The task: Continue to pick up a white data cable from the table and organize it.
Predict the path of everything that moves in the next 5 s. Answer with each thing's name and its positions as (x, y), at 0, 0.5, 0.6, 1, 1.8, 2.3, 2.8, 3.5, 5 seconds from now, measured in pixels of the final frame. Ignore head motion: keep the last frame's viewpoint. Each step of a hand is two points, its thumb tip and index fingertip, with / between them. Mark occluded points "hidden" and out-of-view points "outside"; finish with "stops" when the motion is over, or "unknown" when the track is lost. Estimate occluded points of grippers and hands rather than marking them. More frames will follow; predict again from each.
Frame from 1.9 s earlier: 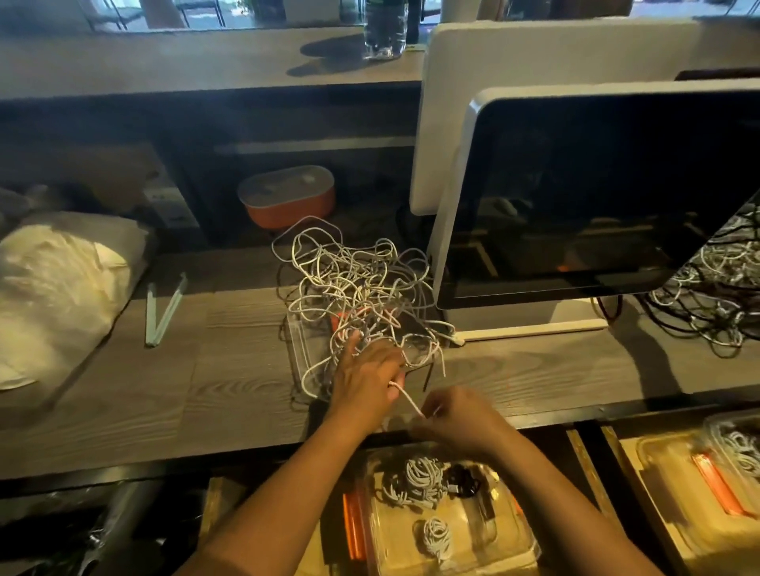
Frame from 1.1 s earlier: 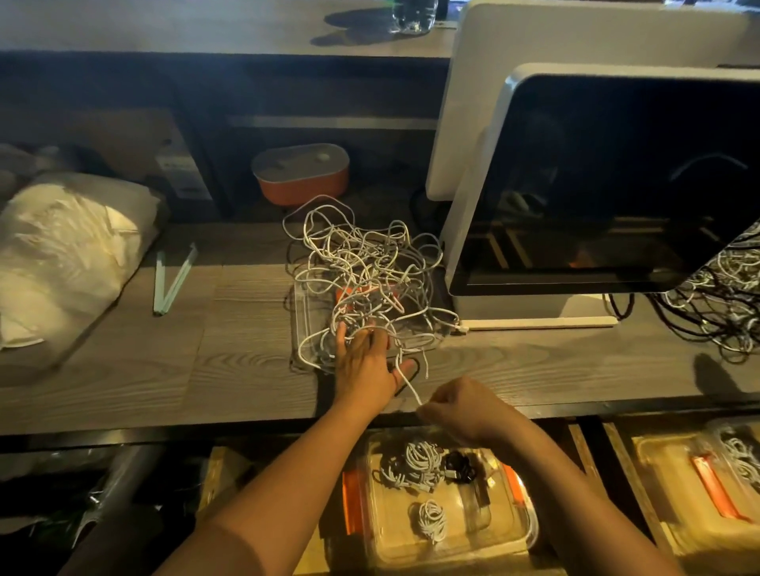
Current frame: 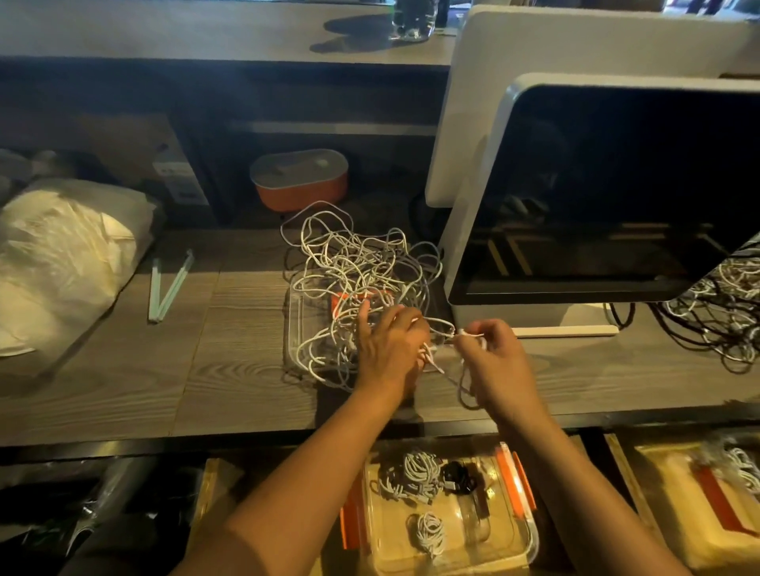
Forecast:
white data cable: (463, 350) (437, 381) (442, 375) (473, 350) (448, 343) (443, 349) (444, 373) (433, 347) (449, 352)
left hand: (417, 352)/(421, 337) (391, 347)/(395, 347) (387, 346)/(392, 347) (379, 352)/(390, 324) (440, 341)/(447, 323) (355, 318)/(364, 316) (360, 321)/(370, 317) (425, 353)/(429, 343) (413, 349)/(406, 331)
right hand: (451, 337)/(457, 339) (441, 387)/(444, 400) (444, 371)/(446, 383) (486, 328)/(468, 328) (454, 359)/(450, 354) (452, 350)/(444, 364) (425, 383)/(432, 367) (433, 337)/(432, 342) (419, 341)/(435, 328)

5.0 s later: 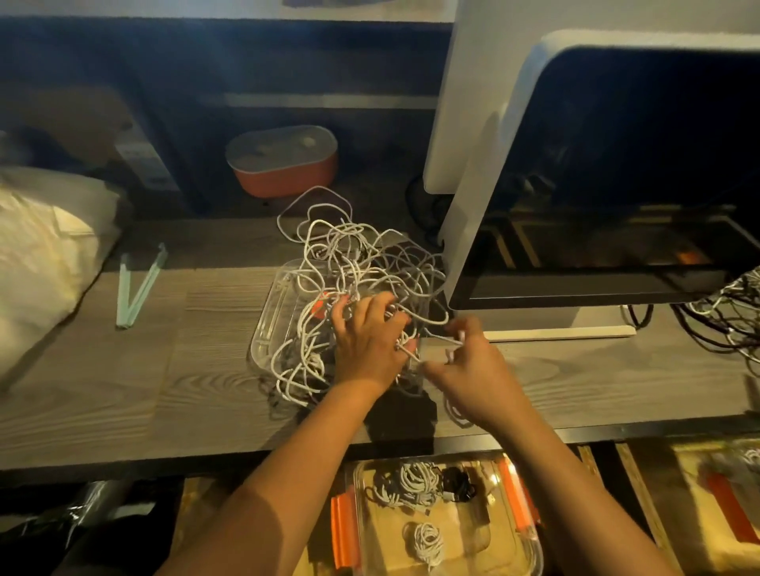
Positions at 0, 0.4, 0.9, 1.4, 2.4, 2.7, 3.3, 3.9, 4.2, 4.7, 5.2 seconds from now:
white data cable: (449, 368) (444, 394) (455, 375) (456, 377) (473, 395) (461, 390) (466, 409) (463, 371) (501, 392) (500, 379) (496, 365)
tangled pile of white cables: (360, 291) (360, 292) (361, 296) (359, 297) (349, 311) (349, 308) (349, 302) (349, 300) (349, 301) (344, 314) (344, 314)
left hand: (409, 357)/(401, 338) (413, 338)/(419, 324) (421, 359)/(407, 332) (392, 336)/(386, 335) (413, 345)/(422, 339) (420, 336)/(429, 330) (409, 328)/(410, 311) (407, 328)/(406, 317) (399, 321)/(399, 303) (471, 407)/(465, 382) (458, 387)/(442, 404)
right hand: (415, 355)/(433, 340) (418, 343)/(410, 366) (450, 326)/(439, 345) (462, 326)/(446, 334) (496, 333)/(470, 354) (422, 394)/(432, 376) (429, 361)/(447, 354) (468, 303)/(452, 327) (472, 324)/(464, 328) (514, 323)/(495, 320) (543, 370)/(531, 354)

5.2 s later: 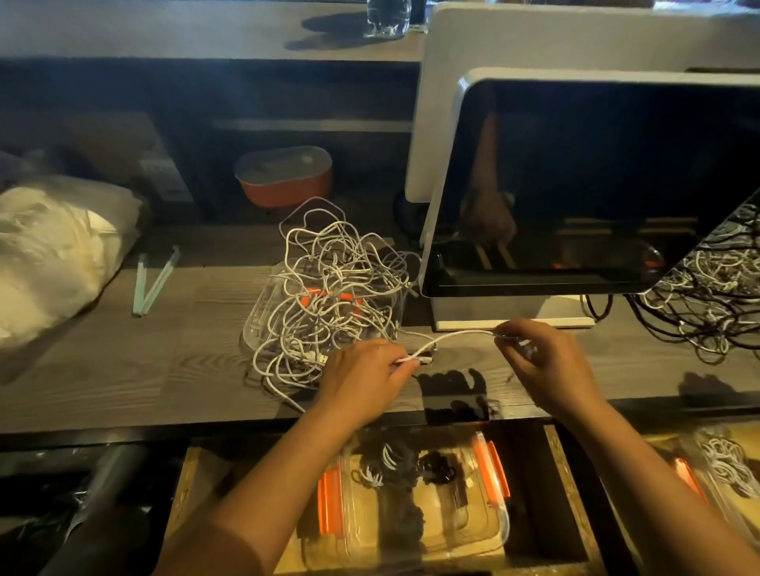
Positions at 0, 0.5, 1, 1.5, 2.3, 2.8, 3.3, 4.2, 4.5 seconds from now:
white data cable: (457, 336) (442, 353) (414, 369) (377, 377) (405, 359) (377, 406) (399, 366) (380, 358) (392, 365)
left hand: (422, 351)/(410, 368) (444, 354)/(449, 358) (410, 327)/(443, 334) (363, 322)/(381, 307) (399, 369)/(418, 378) (392, 313)/(406, 328) (396, 350)/(411, 360) (381, 289)/(408, 295) (398, 304)/(403, 301)
right hand: (498, 342)/(489, 330) (446, 361)/(436, 363) (394, 383)/(389, 398) (378, 423)/(374, 420) (428, 346)/(420, 348) (357, 422)/(352, 423) (409, 362)/(404, 371) (351, 381)/(351, 399) (387, 367)/(380, 371)

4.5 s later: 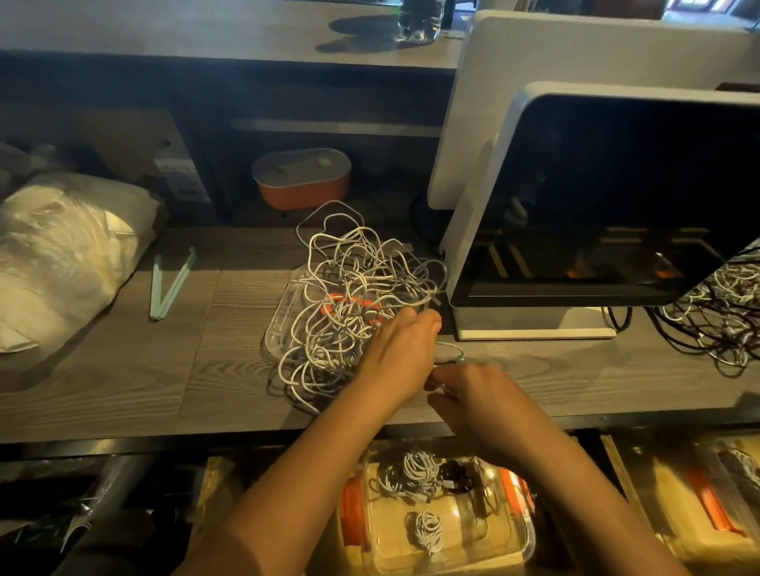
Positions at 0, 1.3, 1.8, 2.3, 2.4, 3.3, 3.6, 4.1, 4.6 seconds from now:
white data cable: (430, 378) (430, 385) (454, 357) (429, 380) (427, 383) (422, 352) (412, 360) (429, 359) (429, 336)
left hand: (435, 316)/(437, 312) (459, 293)/(467, 306) (456, 373)/(440, 345) (441, 314)/(467, 306) (437, 305)/(458, 303) (421, 313)/(450, 301) (418, 295)/(430, 293) (448, 340)/(428, 328) (441, 326)/(460, 304)
right hand: (426, 381)/(417, 384) (414, 385)/(402, 387) (482, 348)/(471, 349) (408, 378)/(403, 408) (400, 389)/(393, 399) (437, 349)/(435, 378) (400, 380)/(389, 383) (442, 359)/(451, 366) (451, 336)/(439, 352)

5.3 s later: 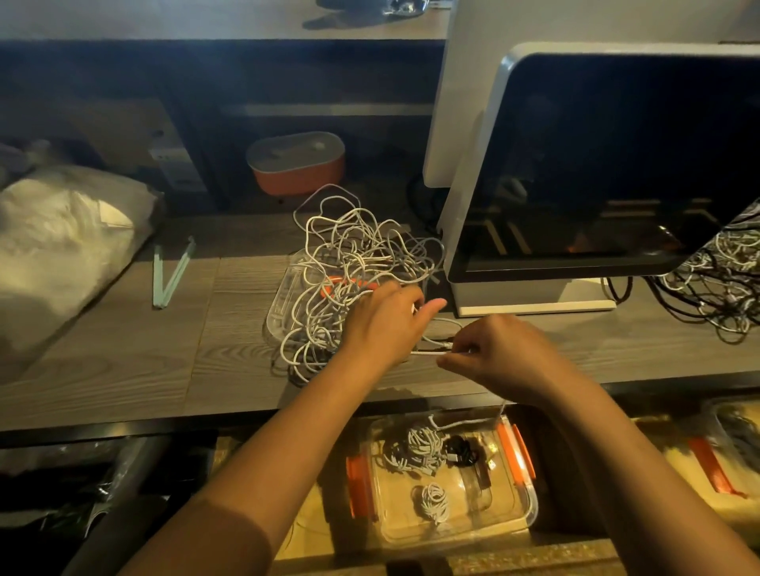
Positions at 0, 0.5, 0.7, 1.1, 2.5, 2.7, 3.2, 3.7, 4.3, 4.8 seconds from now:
white data cable: (425, 344) (443, 334) (439, 311) (416, 326) (420, 324) (424, 319) (424, 317) (447, 365) (466, 342) (467, 380)
left hand: (439, 295)/(418, 297) (427, 366)/(423, 319) (434, 326)/(458, 305) (409, 265)/(422, 248) (424, 270)/(415, 264) (452, 314)/(430, 286) (439, 293)/(450, 268) (452, 317)/(476, 349) (457, 315)/(469, 329) (467, 317)/(463, 381)
right hand: (430, 352)/(444, 360) (481, 322)/(479, 326) (481, 290)/(469, 301) (406, 350)/(406, 359) (431, 327)/(429, 331) (458, 317)/(463, 323) (426, 337)/(417, 364) (426, 382)/(432, 353) (466, 337)/(456, 336) (495, 344)/(484, 347)

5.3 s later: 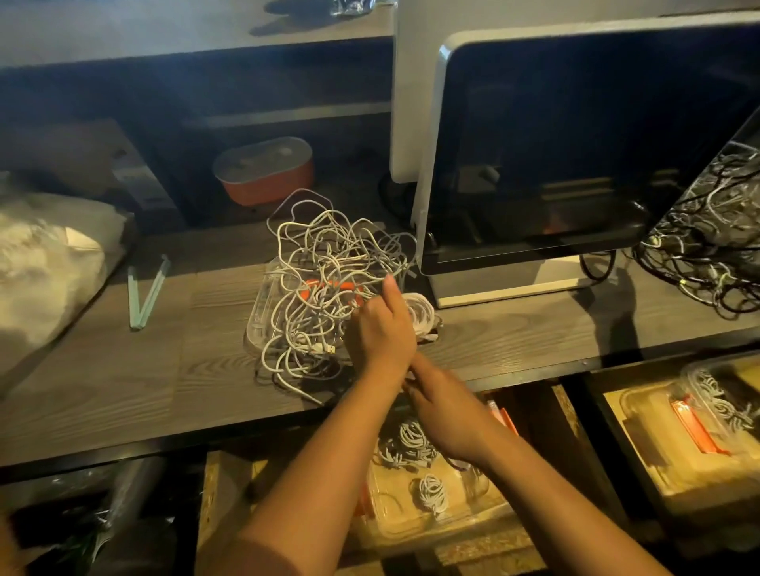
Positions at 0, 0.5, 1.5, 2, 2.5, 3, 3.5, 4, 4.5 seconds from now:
white data cable: (417, 316) (452, 357) (391, 329) (401, 354) (451, 338) (428, 330) (398, 336) (402, 338) (407, 336)
left hand: (388, 272)/(411, 320) (429, 303)/(457, 338) (356, 292)/(378, 332) (372, 294)/(387, 339) (424, 287)/(429, 350) (393, 286)/(418, 331) (364, 297)/(383, 321) (367, 299)/(392, 323) (377, 301)/(399, 319)
right hand: (400, 381)/(386, 369) (447, 328)/(446, 312) (389, 364)/(377, 367) (406, 345)/(385, 351) (432, 286)/(436, 303) (420, 317)/(415, 330) (413, 354)/(405, 353) (411, 342)/(398, 357) (407, 347)/(414, 368)

